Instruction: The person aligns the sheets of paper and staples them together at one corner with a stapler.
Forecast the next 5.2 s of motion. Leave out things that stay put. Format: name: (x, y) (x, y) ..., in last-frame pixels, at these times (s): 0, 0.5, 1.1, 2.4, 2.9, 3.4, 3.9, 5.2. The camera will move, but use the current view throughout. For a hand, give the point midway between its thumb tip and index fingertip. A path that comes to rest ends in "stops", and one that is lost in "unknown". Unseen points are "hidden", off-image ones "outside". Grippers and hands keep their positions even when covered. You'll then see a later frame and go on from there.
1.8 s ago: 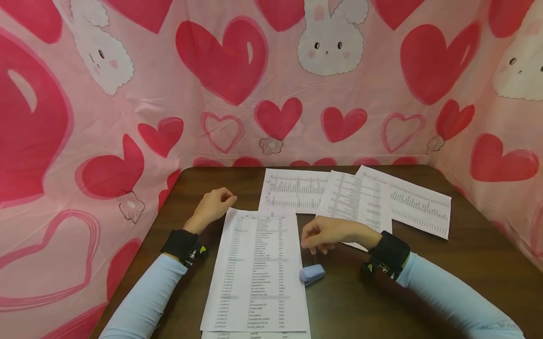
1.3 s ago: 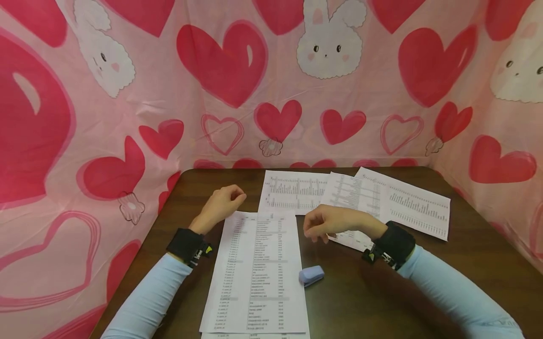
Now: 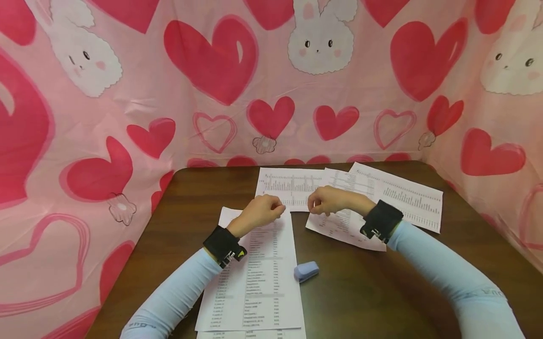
printed paper sheet: (349, 209) (348, 210) (349, 209) (344, 213) (346, 214) (339, 206) (335, 198) (320, 171)
left hand: (280, 212) (296, 219) (296, 230) (294, 226) (295, 217) (294, 205) (289, 217) (252, 164)
right hand: (308, 214) (306, 214) (307, 218) (305, 207) (304, 201) (305, 185) (306, 167) (322, 121)

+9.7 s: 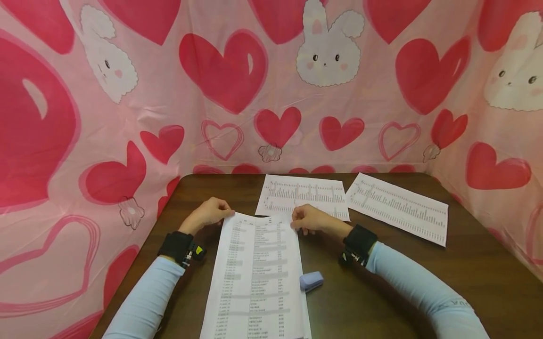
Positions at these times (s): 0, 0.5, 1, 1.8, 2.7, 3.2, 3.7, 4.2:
printed paper sheet: (258, 276) (258, 278) (258, 277) (251, 278) (246, 278) stops
left hand: (227, 216) (227, 220) (225, 220) (220, 222) (221, 195) (230, 189) (237, 189) (245, 193)
right hand: (289, 227) (290, 231) (290, 229) (283, 226) (285, 209) (290, 190) (303, 180) (315, 182)

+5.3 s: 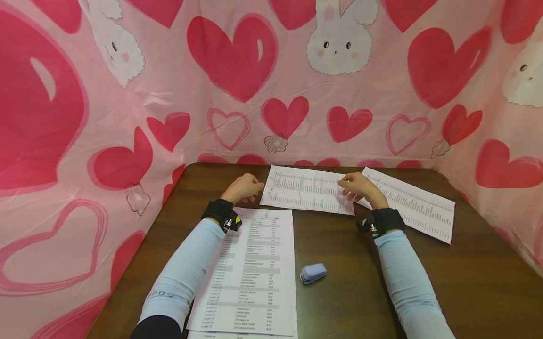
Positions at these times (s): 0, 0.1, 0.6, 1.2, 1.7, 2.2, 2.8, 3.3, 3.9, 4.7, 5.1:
printed paper sheet: (308, 189) (308, 189) (309, 189) (309, 188) (310, 188) (310, 189) (306, 190) (306, 189) (308, 186) (306, 180) (305, 176)
left hand: (257, 188) (257, 188) (257, 193) (259, 195) (260, 197) (258, 199) (257, 195) (257, 198) (258, 191) (255, 180) (252, 178)
right hand: (337, 185) (338, 185) (347, 190) (349, 196) (349, 197) (347, 197) (344, 194) (344, 192) (346, 187) (345, 184) (345, 182)

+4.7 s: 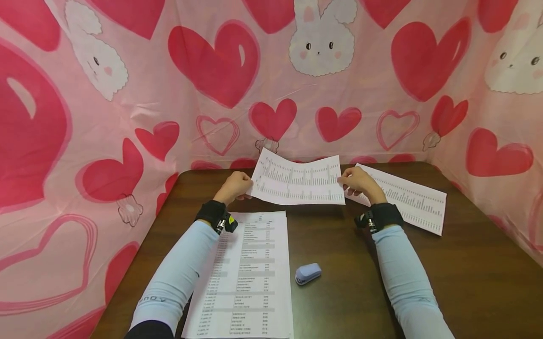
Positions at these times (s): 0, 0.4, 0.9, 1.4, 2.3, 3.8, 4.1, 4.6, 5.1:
printed paper sheet: (298, 182) (296, 178) (294, 175) (293, 170) (289, 176) (273, 181) (270, 179) (265, 185) (269, 194)
left hand: (247, 185) (245, 182) (242, 179) (240, 176) (235, 179) (215, 174) (212, 173) (206, 175) (210, 176)
right hand: (338, 183) (337, 181) (337, 178) (336, 174) (336, 166) (320, 170) (320, 168) (308, 176) (296, 179)

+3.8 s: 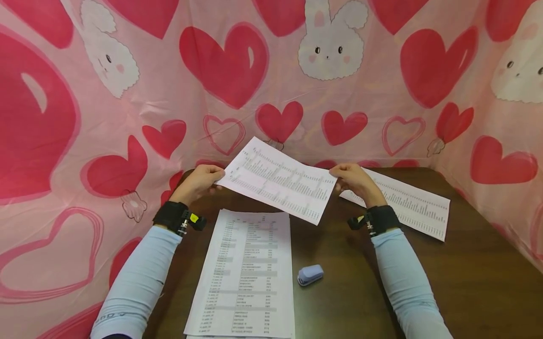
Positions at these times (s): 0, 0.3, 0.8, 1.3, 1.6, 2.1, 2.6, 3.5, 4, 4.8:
printed paper sheet: (279, 182) (276, 180) (271, 186) (276, 195) (276, 199) (277, 203) (274, 199) (263, 213) (260, 220) (254, 231)
right hand: (326, 172) (326, 170) (314, 178) (303, 181) (300, 181) (300, 184) (300, 183) (299, 208) (295, 220) (288, 236)

